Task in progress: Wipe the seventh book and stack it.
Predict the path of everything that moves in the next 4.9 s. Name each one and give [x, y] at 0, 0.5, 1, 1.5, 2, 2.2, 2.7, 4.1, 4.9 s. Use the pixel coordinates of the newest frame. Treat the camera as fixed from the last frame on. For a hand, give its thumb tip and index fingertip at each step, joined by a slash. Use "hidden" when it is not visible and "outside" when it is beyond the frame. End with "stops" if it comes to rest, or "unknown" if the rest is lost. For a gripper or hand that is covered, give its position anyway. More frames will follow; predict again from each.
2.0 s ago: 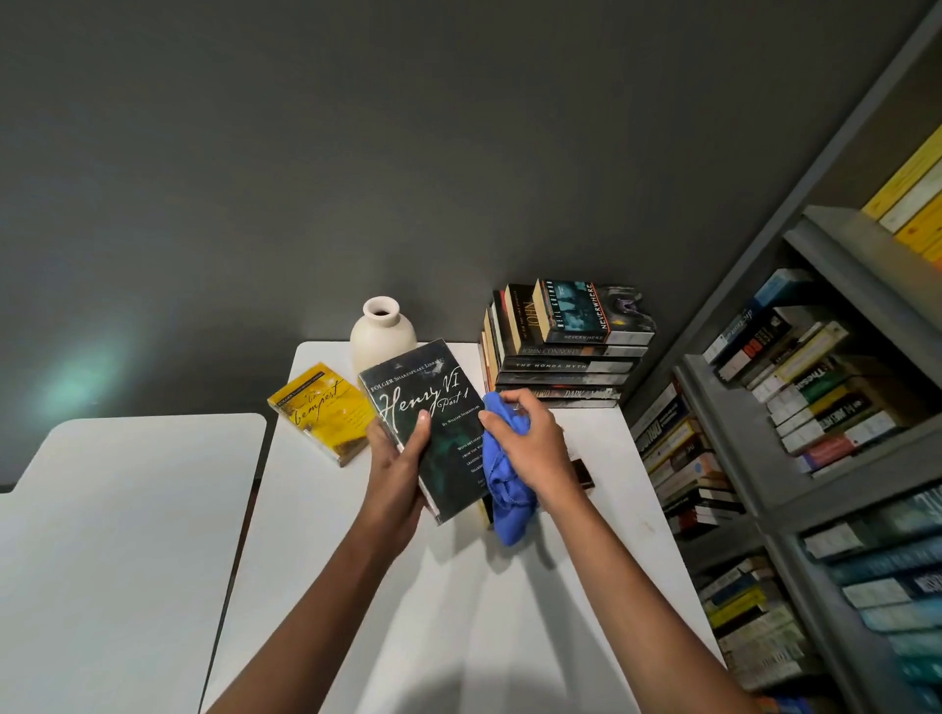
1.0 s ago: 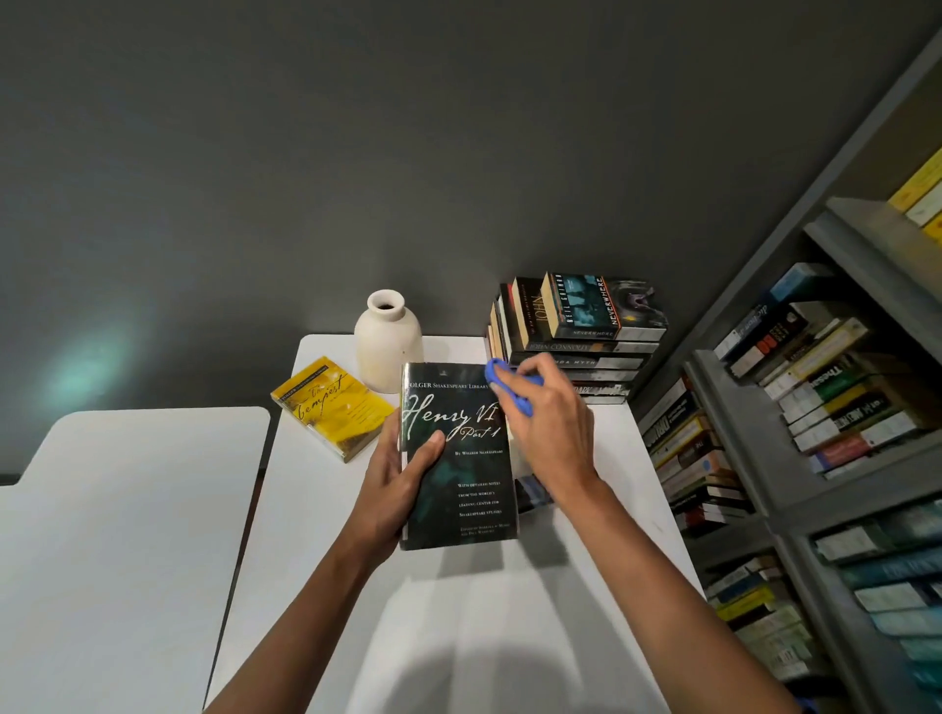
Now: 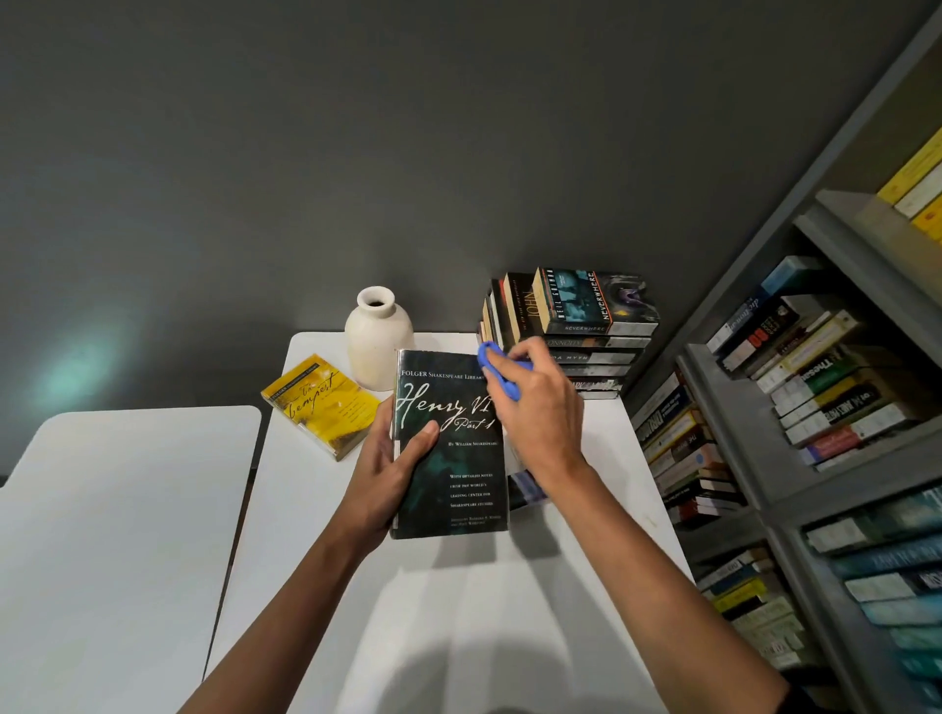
dark green Henry VI book: [450, 443] [457, 461] [455, 477] [449, 485] [441, 468] [439, 480] [421, 420] [454, 386] [611, 280]
blue cloth: [500, 371] [450, 376] [434, 379] [418, 412] [456, 390] [441, 422] [412, 431] [592, 495] [680, 363]
left hand: [437, 423]/[426, 390] [454, 427]/[440, 392] [458, 433]/[440, 391] [451, 440]/[432, 393] [443, 447]/[416, 436] [442, 444]/[421, 420] [374, 371]/[422, 377] [386, 390]/[394, 368] [572, 302]/[560, 295]
right hand: [484, 373]/[490, 356] [435, 378]/[438, 356] [420, 386]/[414, 350] [409, 419]/[397, 393] [440, 392]/[436, 373] [425, 427]/[413, 395] [399, 434]/[383, 408] [562, 389]/[549, 419] [666, 298]/[674, 302]

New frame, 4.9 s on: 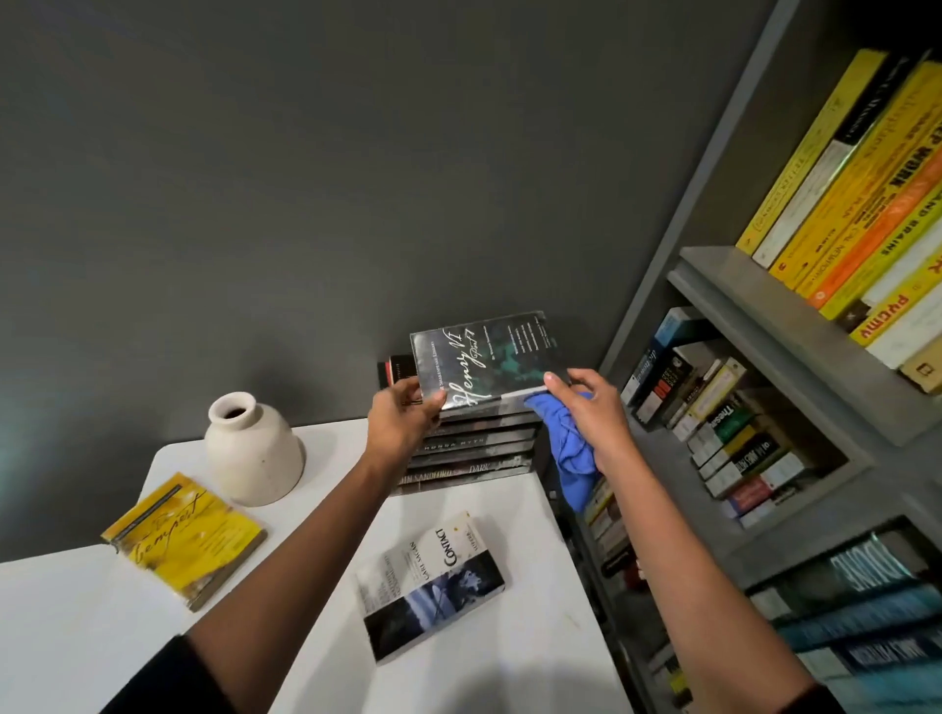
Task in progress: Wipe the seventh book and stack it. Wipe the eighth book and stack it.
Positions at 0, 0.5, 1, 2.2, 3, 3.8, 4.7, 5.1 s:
yellow Tempest book: [184, 539] [184, 539] [184, 539] [184, 539] [186, 533] [191, 573] [341, 587] [345, 600]
blue cloth: [568, 445] [574, 437] [559, 430] [405, 589] [213, 652] [307, 660] [421, 583] [429, 587]
left hand: [443, 394]/[433, 384] [448, 375]/[421, 359] [443, 408]/[432, 363] [218, 548]/[226, 538] [105, 524]/[119, 548] [81, 576]/[142, 567] [243, 570]/[282, 566] [251, 581]/[284, 583]
right hand: [542, 377]/[555, 377] [538, 401]/[543, 383] [539, 399]/[554, 380] [371, 531]/[388, 530] [194, 579]/[208, 600] [265, 593]/[280, 543] [407, 550]/[401, 520] [408, 586]/[402, 561]

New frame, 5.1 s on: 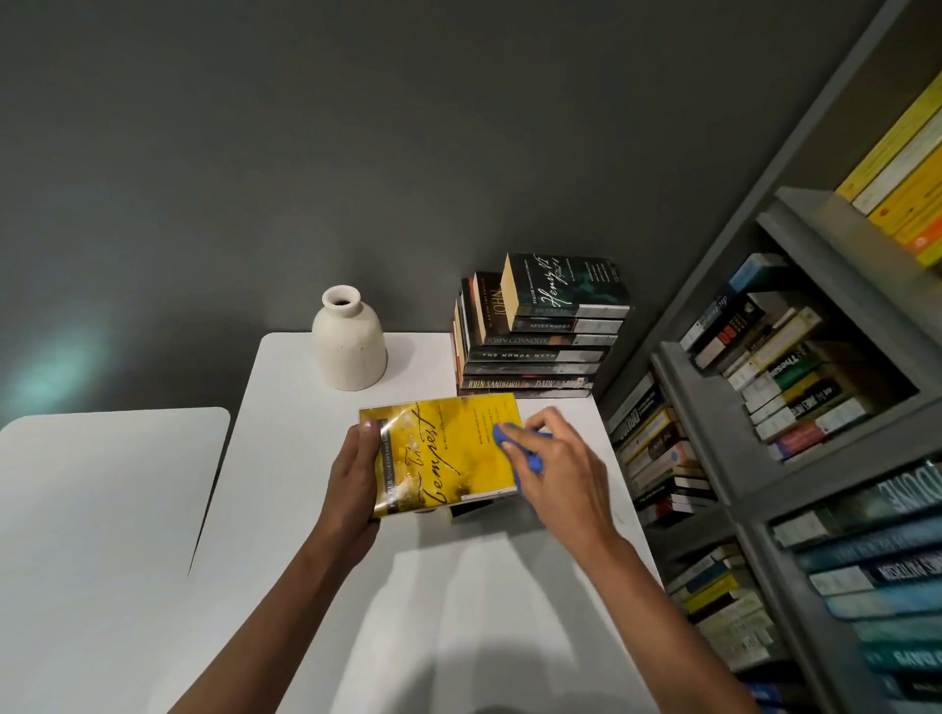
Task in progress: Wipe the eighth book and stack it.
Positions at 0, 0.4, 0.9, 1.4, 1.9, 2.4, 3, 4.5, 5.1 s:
yellow Tempest book: [443, 452] [439, 448] [434, 433] [434, 405] [422, 393] [424, 389] [437, 383] [433, 384] [433, 411]
blue cloth: [520, 446] [516, 438] [508, 412] [448, 451] [475, 437] [469, 435] [408, 457] [389, 468] [453, 388]
left hand: [375, 422]/[400, 429] [370, 413]/[397, 412] [363, 400]/[389, 397] [350, 387]/[379, 378] [343, 374]/[373, 368] [353, 375]/[378, 378] [347, 373]/[393, 376] [342, 376]/[405, 378] [352, 376]/[395, 371]
right hand: [502, 443]/[497, 424] [497, 432]/[493, 414] [497, 407]/[496, 387] [431, 451]/[423, 422] [455, 432]/[449, 403] [454, 417]/[452, 395] [387, 454]/[378, 426] [370, 469]/[359, 440] [442, 367]/[444, 347]

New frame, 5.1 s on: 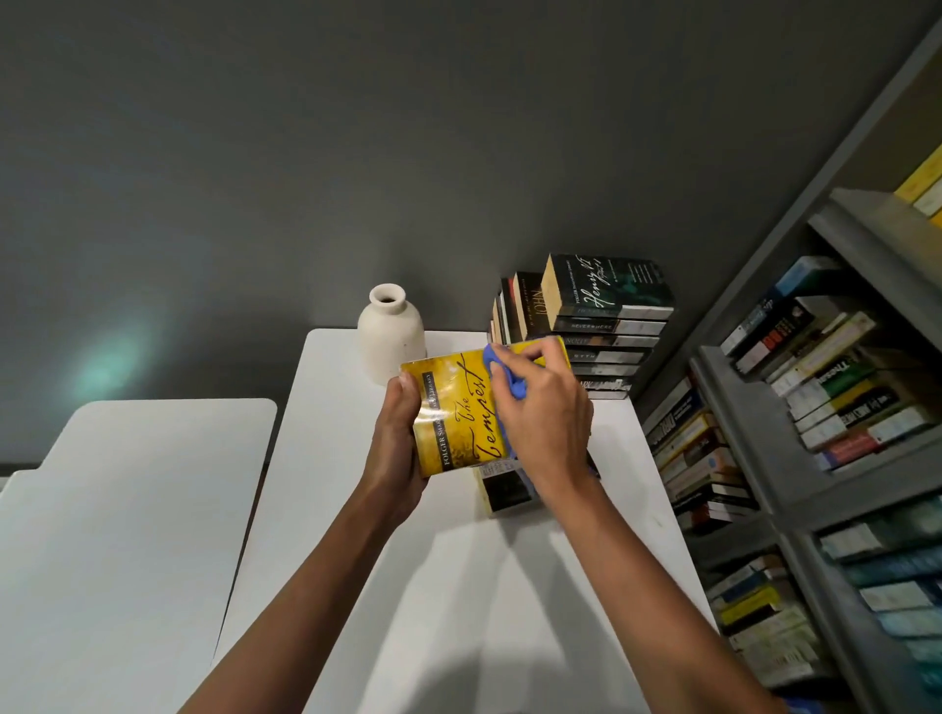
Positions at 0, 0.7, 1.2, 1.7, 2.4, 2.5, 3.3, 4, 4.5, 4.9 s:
yellow Tempest book: [484, 405] [485, 406] [489, 405] [504, 397] [474, 434] [471, 432] [466, 429] [489, 440] [506, 419] [487, 407]
blue cloth: [505, 383] [524, 384] [523, 371] [473, 394] [497, 358] [487, 363] [497, 383] [499, 365] [524, 455] [486, 461]
left hand: [408, 369]/[445, 366] [410, 372]/[435, 368] [414, 365]/[440, 360] [464, 416]/[463, 382] [426, 366]/[439, 350] [427, 362]/[439, 347] [422, 353]/[436, 340] [423, 356]/[473, 356] [423, 366]/[454, 373] [401, 364]/[441, 362]
right hand: [495, 362]/[496, 342] [512, 365]/[514, 346] [512, 360]/[515, 341] [467, 343]/[463, 322] [484, 335]/[487, 312] [467, 356]/[470, 330] [483, 366]/[483, 340] [487, 338]/[492, 316] [418, 420]/[405, 391] [456, 452]/[446, 428]

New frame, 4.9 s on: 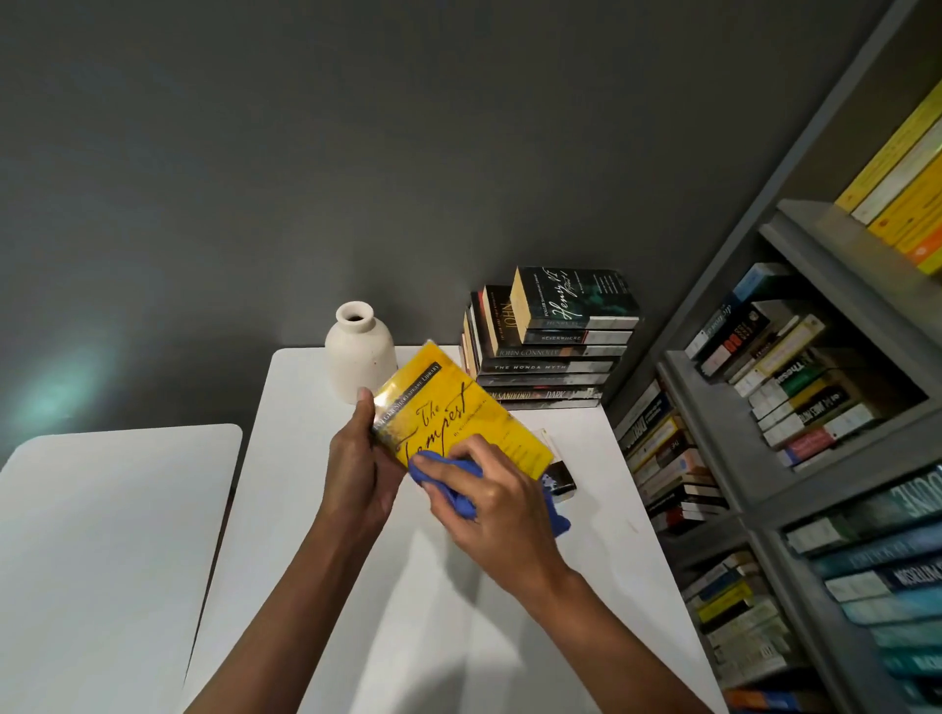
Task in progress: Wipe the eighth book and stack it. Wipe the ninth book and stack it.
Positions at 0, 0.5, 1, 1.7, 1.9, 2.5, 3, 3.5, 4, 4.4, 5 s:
yellow Tempest book: [459, 427] [440, 410] [433, 397] [477, 375] [530, 364] [593, 274] [583, 286] stops
white and black Contact book: [556, 471] [556, 471] [556, 471] [556, 471] [556, 471] [556, 471] [556, 471] [556, 471] [556, 471] [556, 471] [641, 435]
blue cloth: [459, 484] [439, 471] [497, 510] [574, 505] [594, 480] [659, 363] [655, 354] [659, 353] [649, 387] [618, 515] [610, 533]
left hand: [368, 387]/[411, 383] [329, 383]/[372, 374] [327, 391]/[364, 374] [413, 391]/[425, 383] [479, 378]/[471, 370] [562, 301]/[556, 288] [557, 320]/[542, 278] [539, 318]/[538, 278] [540, 344]/[523, 288] [459, 487]/[432, 486] [469, 469]/[475, 501]
right hand: [428, 477]/[417, 452] [418, 468]/[417, 438] [492, 441]/[514, 400] [572, 411]/[549, 425] [592, 395]/[587, 410] [645, 292]/[650, 309] [630, 315]/[649, 302] [636, 312]/[643, 308] [625, 350]/[640, 346] [569, 482]/[575, 482] [568, 489]/[571, 481]

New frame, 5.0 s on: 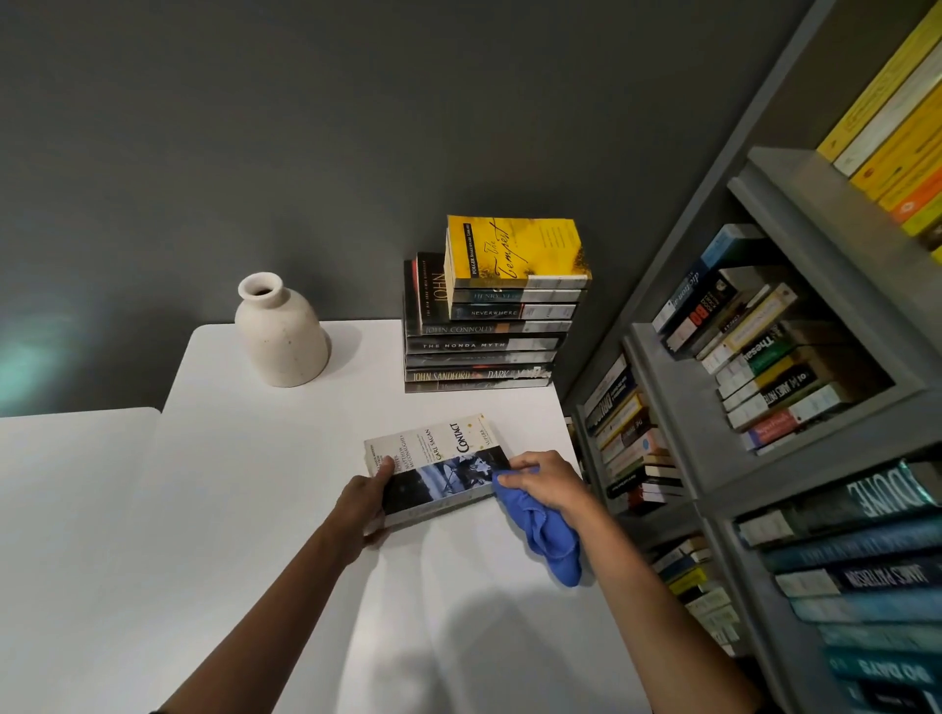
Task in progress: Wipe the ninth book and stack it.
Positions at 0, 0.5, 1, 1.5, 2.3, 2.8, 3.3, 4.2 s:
white and black Contact book: [437, 468] [413, 460] [362, 439] [341, 464] [341, 458] [352, 435] [366, 444] [365, 445]
blue cloth: [542, 527] [521, 542] [466, 485] [366, 520] [432, 480] [409, 453] [399, 433] [434, 445]
left hand: [390, 459]/[397, 493] [367, 451]/[382, 445] [271, 434]/[291, 420] [233, 467]/[264, 452] [233, 451]/[265, 434] [246, 429]/[272, 412] [270, 420]/[298, 417] [265, 420]/[291, 415]
right hand: [499, 480]/[506, 470] [480, 487]/[481, 469] [458, 442]/[458, 431] [354, 501]/[362, 491] [416, 451]/[429, 453] [396, 412]/[403, 397] [376, 418]/[390, 414] [416, 424]/[426, 421]

